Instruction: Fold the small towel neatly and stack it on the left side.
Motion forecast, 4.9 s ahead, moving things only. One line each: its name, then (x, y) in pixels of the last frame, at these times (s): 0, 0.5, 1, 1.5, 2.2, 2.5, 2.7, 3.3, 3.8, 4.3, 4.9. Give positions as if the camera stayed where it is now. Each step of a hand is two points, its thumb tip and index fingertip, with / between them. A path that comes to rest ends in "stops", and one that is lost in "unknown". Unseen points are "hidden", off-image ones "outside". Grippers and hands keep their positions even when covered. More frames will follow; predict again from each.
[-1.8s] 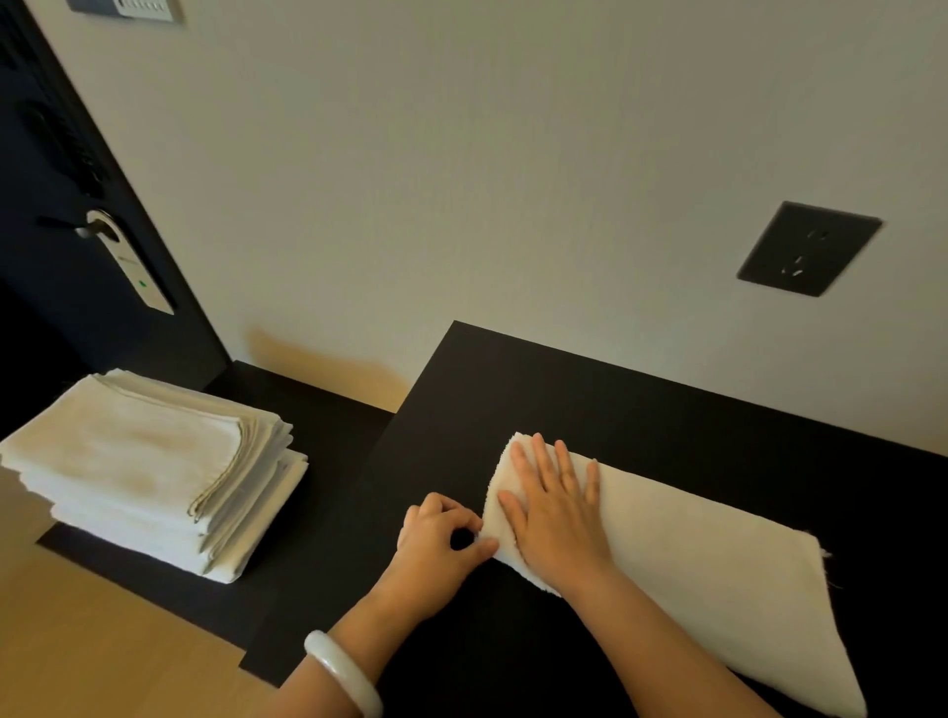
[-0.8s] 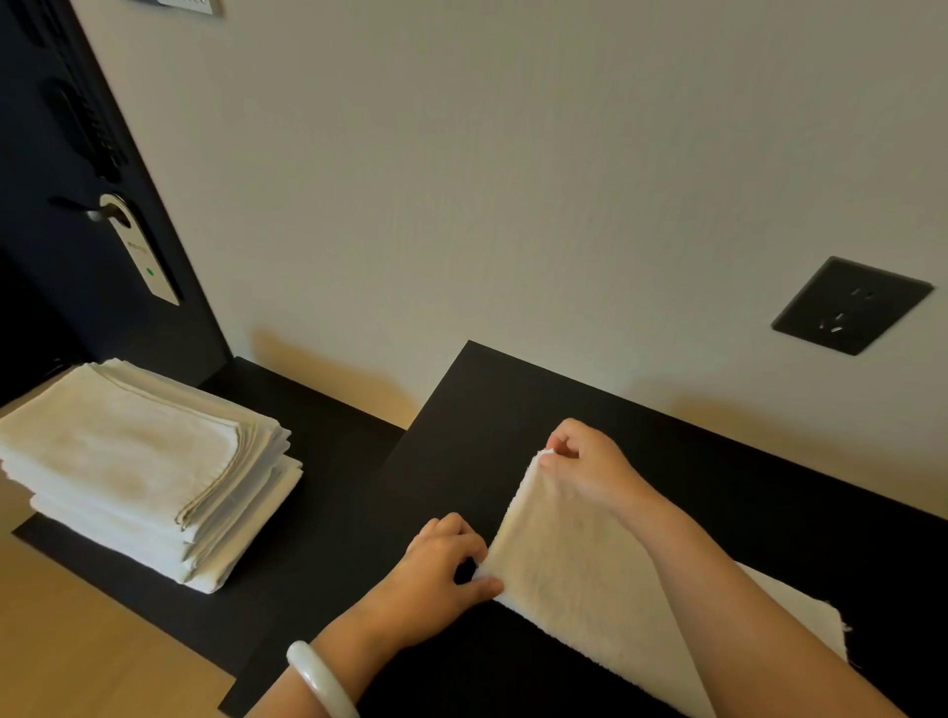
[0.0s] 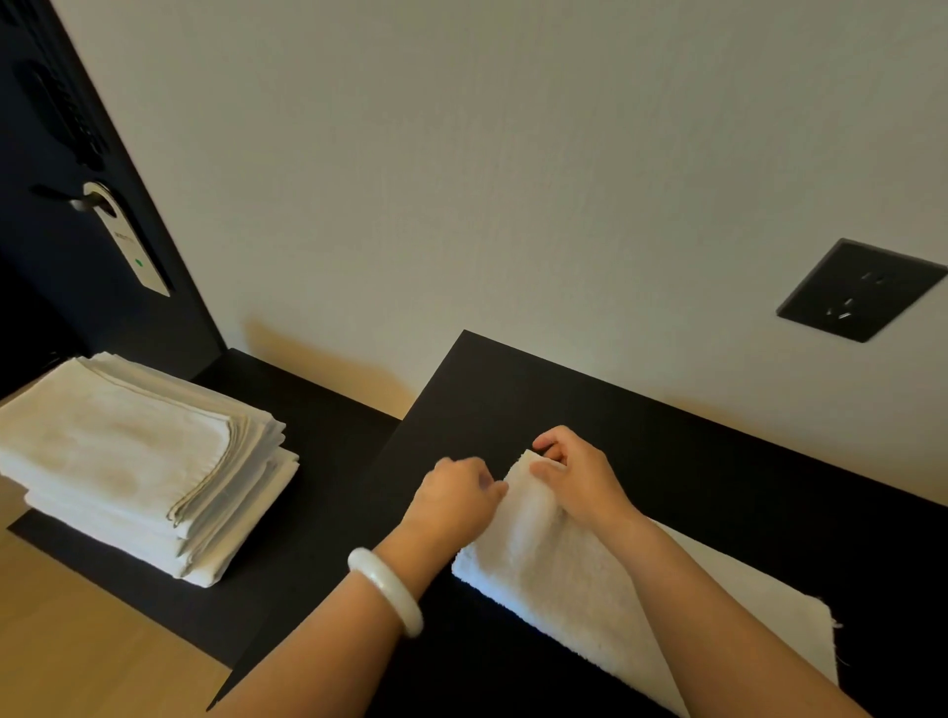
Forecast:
small white towel: (637, 600) (639, 594) (644, 608) (650, 610) (640, 608) (648, 602) (647, 601) (652, 606) (650, 606) (669, 617) (691, 606)
left hand: (504, 478)/(493, 480) (551, 511)/(547, 458) (548, 512)/(544, 457) (550, 518)/(547, 459) (550, 519)/(541, 459) (549, 516)/(536, 458) (602, 554)/(593, 506) (569, 546)/(555, 474) (519, 553)/(504, 487) (515, 643)/(509, 635) (620, 572)/(612, 578)
right hand: (532, 463)/(534, 443) (585, 478)/(598, 495) (735, 540)/(748, 581) (819, 587)/(829, 661) (830, 637)/(830, 683) (825, 621)/(841, 642) (681, 560)/(705, 520) (765, 608)/(815, 571) (744, 609)/(776, 565) (738, 644)/(758, 600) outside

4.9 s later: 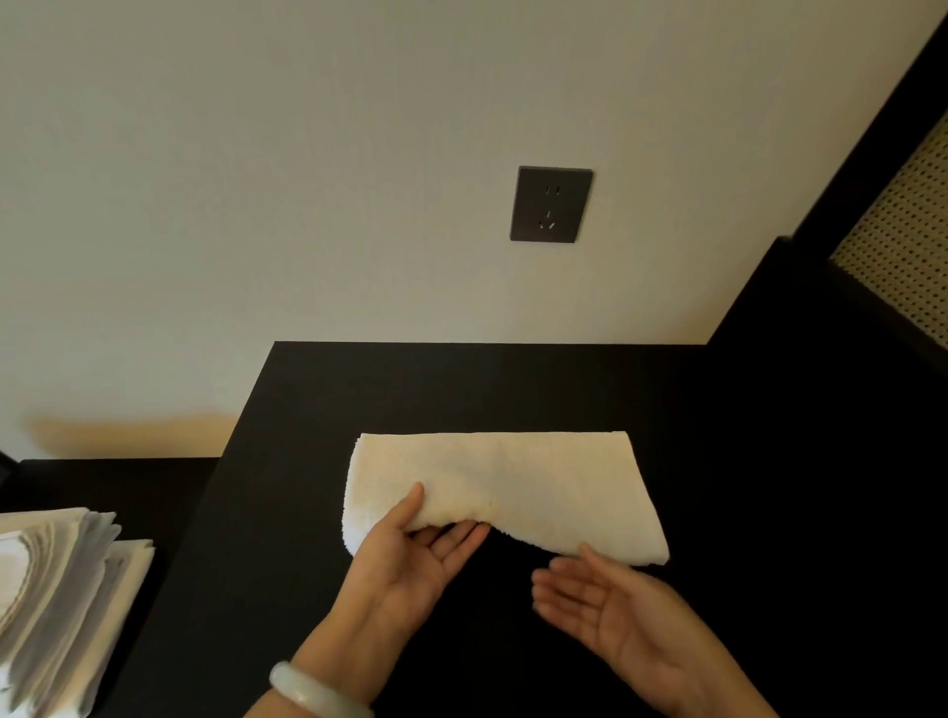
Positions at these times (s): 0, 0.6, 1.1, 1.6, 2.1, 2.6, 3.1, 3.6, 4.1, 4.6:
small white towel: (499, 489) (463, 488) (465, 485) (254, 525) outside outside outside outside outside outside
left hand: (436, 488)/(442, 498) (357, 518)/(338, 513) (326, 473)/(322, 477) (46, 544)/(73, 541) outside outside outside outside outside outside
right hand: (574, 553)/(547, 573) (586, 481)/(594, 477) (582, 453)/(586, 448) (394, 434)/(396, 428) (14, 520)/(21, 517) (3, 584)/(4, 586) (4, 584)/(5, 584) (26, 583)/(45, 575) outside/(7, 533) outside/(1, 538)

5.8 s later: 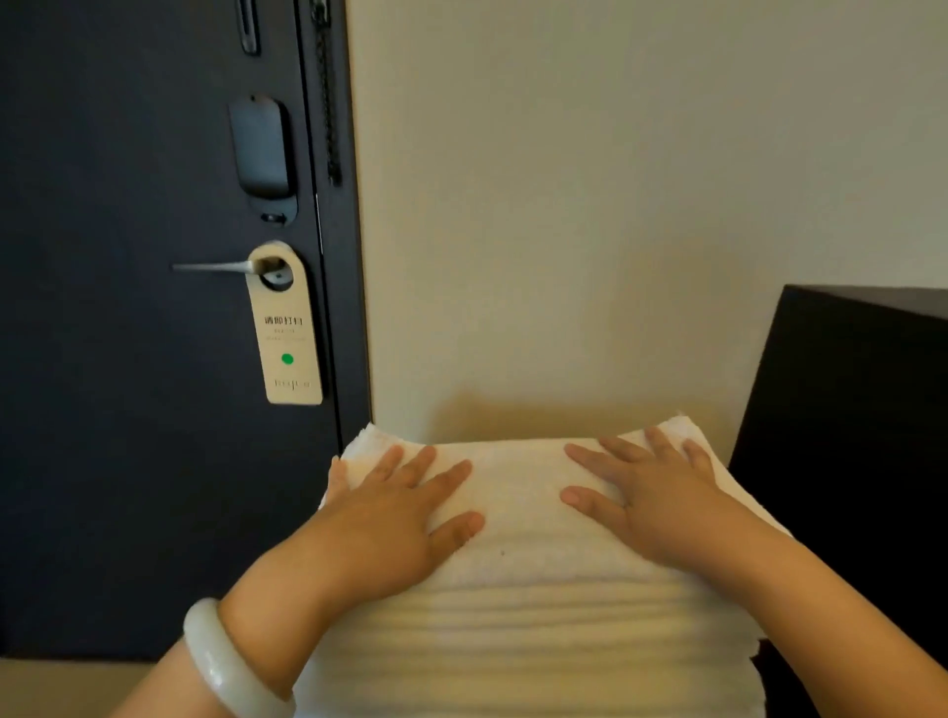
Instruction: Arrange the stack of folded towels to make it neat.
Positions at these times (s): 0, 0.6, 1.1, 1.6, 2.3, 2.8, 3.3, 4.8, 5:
small white towel: (526, 503) (543, 529) (524, 530) (545, 519) (548, 524) (556, 502) (543, 494) (529, 493) (531, 490)
stack of folded white towels: (533, 651) (533, 651) (533, 651) (542, 640) (540, 653) (531, 651) (517, 635) stops
left hand: (477, 511)/(472, 456) (265, 455)/(308, 445) (168, 519)/(255, 514) (293, 457)/(294, 500) (296, 554)/(288, 534) (345, 506)/(350, 502) (361, 466)/(360, 482) (344, 505)/(366, 468) (347, 525)/(363, 449)
right hand: (575, 484)/(561, 439) (355, 620)/(339, 519) (309, 600)/(305, 496) (340, 586)/(356, 525) (328, 568)/(352, 484) (466, 576)/(469, 480) (628, 562)/(608, 483) (731, 479)/(705, 469) (719, 482)/(716, 441)

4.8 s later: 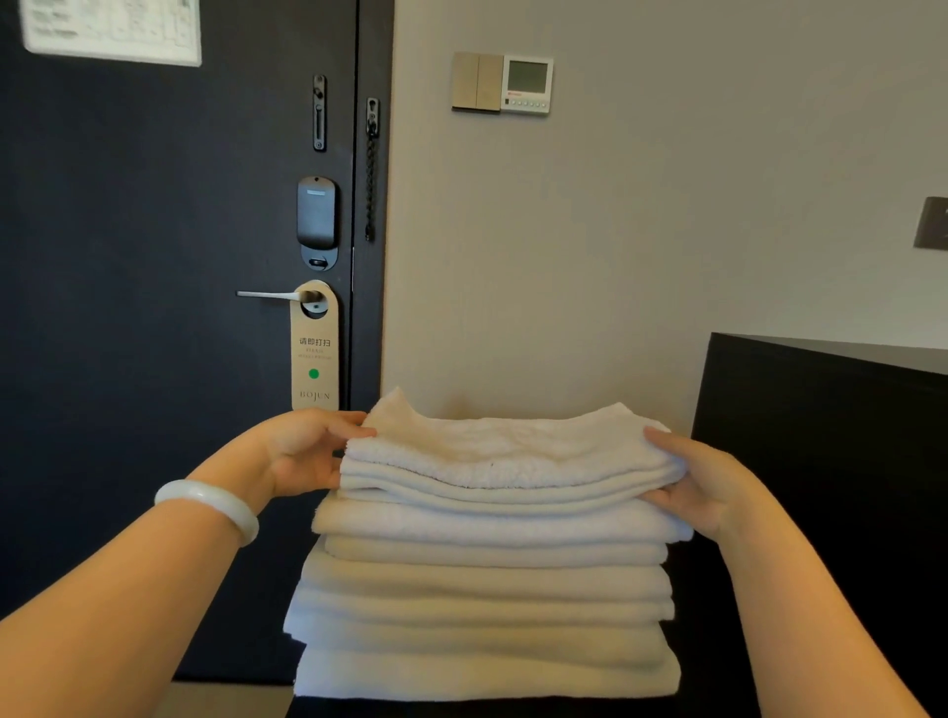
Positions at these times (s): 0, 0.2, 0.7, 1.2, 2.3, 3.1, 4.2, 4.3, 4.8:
small white towel: (507, 444) (508, 444) (506, 439) (525, 442) (515, 453) (512, 455) (515, 447) (513, 444) (534, 418)
left hand: (378, 442)/(389, 429) (380, 454)/(388, 416) (366, 448)/(357, 420) (374, 447)/(360, 451) (357, 454)/(363, 458) (306, 426)/(349, 478) (377, 419)/(376, 442) (386, 429)/(385, 444) (400, 446)/(400, 437)
right hand: (640, 430)/(631, 437) (636, 438)/(640, 420) (628, 439)/(635, 435) (466, 425)/(471, 398) (426, 486)/(402, 425) (350, 535)/(361, 423) (562, 526)/(545, 448) (566, 519)/(547, 448) (613, 478)/(571, 428)

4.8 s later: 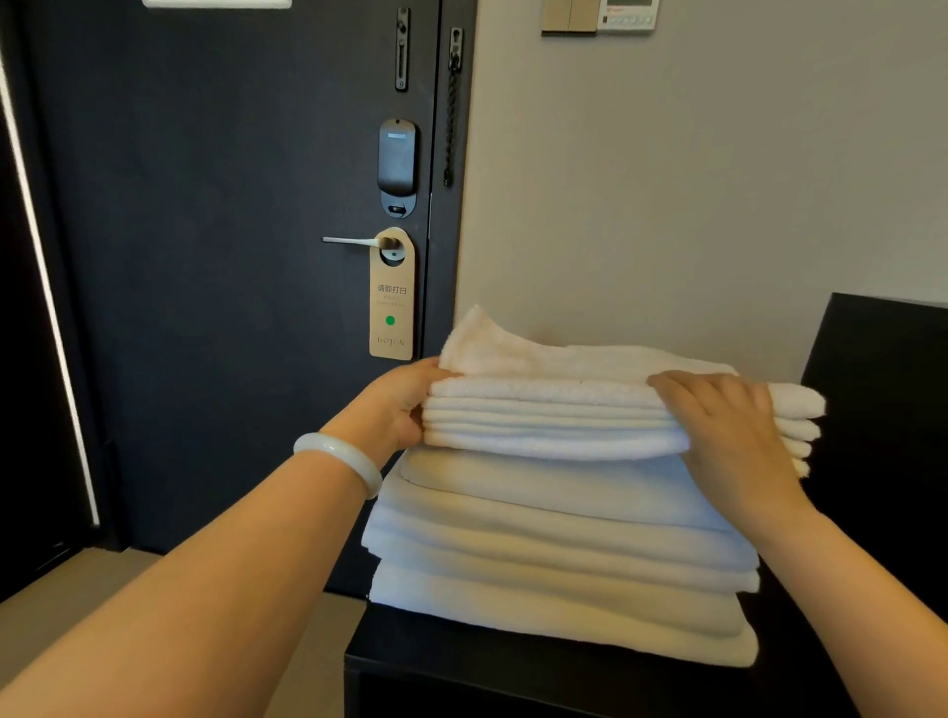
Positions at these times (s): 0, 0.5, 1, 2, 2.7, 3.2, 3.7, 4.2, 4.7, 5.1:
small white towel: (615, 370) (593, 393) (611, 401) (602, 395) (576, 404) (577, 407) (577, 407) (577, 407) (577, 407) (584, 403)
stack of folded white towels: (578, 511) (568, 519) (582, 521) (583, 520) (567, 521) (586, 522) (575, 525) (558, 522) (564, 523) (573, 521)
left hand: (474, 387)/(474, 379) (461, 401)/(461, 407) (419, 386)/(420, 422) (447, 384)/(446, 392) (375, 411)/(395, 435) (366, 458)/(417, 485) (384, 440)/(427, 479) (394, 476)/(414, 490) (439, 575)/(443, 581) (349, 508)/(402, 521)
right hand: (700, 440)/(656, 383) (722, 496)/(685, 415) (528, 407)/(527, 344) (504, 472)/(490, 381) (454, 421)/(467, 361) (430, 561)/(468, 414) (495, 563)/(536, 446) (744, 638)/(729, 629) (653, 585)/(617, 565) (692, 552)/(637, 555)

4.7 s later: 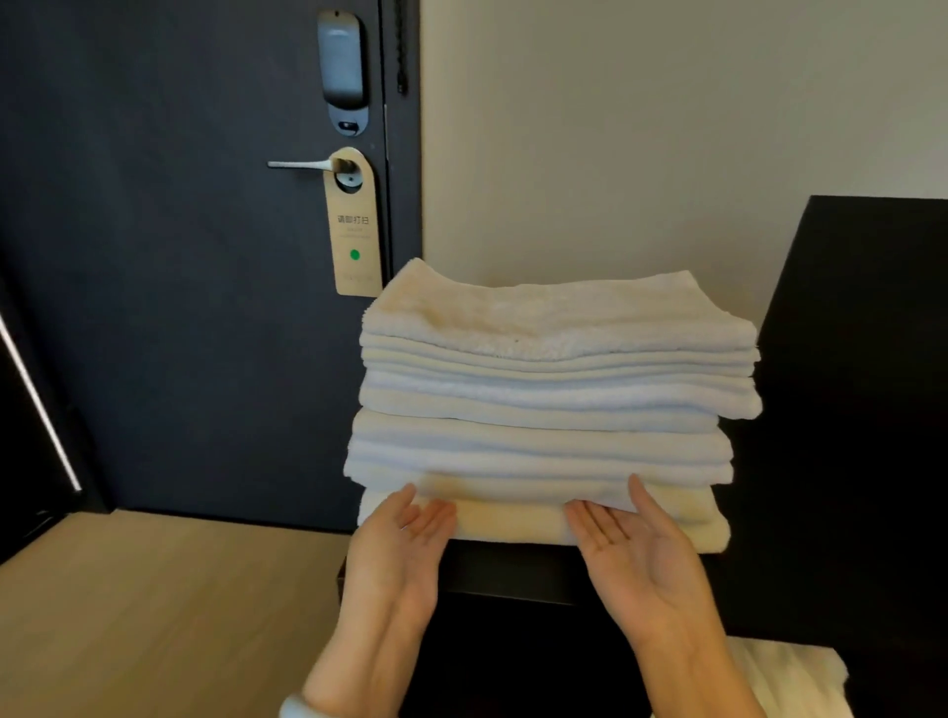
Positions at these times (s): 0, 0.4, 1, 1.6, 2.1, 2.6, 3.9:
small white towel: (555, 315) (561, 311) (557, 305) (562, 309) (569, 312) (569, 312) (603, 315)
stack of folded white towels: (545, 437) (554, 434) (550, 428) (551, 431) (560, 434) (565, 435) (587, 434)
left hand: (424, 496)/(429, 503) (326, 439)/(383, 450) (396, 411)/(402, 405) (381, 422)/(397, 424) (361, 461)/(371, 483) (338, 418)/(381, 437) (411, 288)/(459, 314)
right hand: (634, 481)/(599, 473) (671, 451)/(618, 462) (613, 448)/(622, 450) (622, 462)/(635, 460) (481, 495)/(464, 474) (443, 492)/(419, 445) (452, 314)/(454, 292)

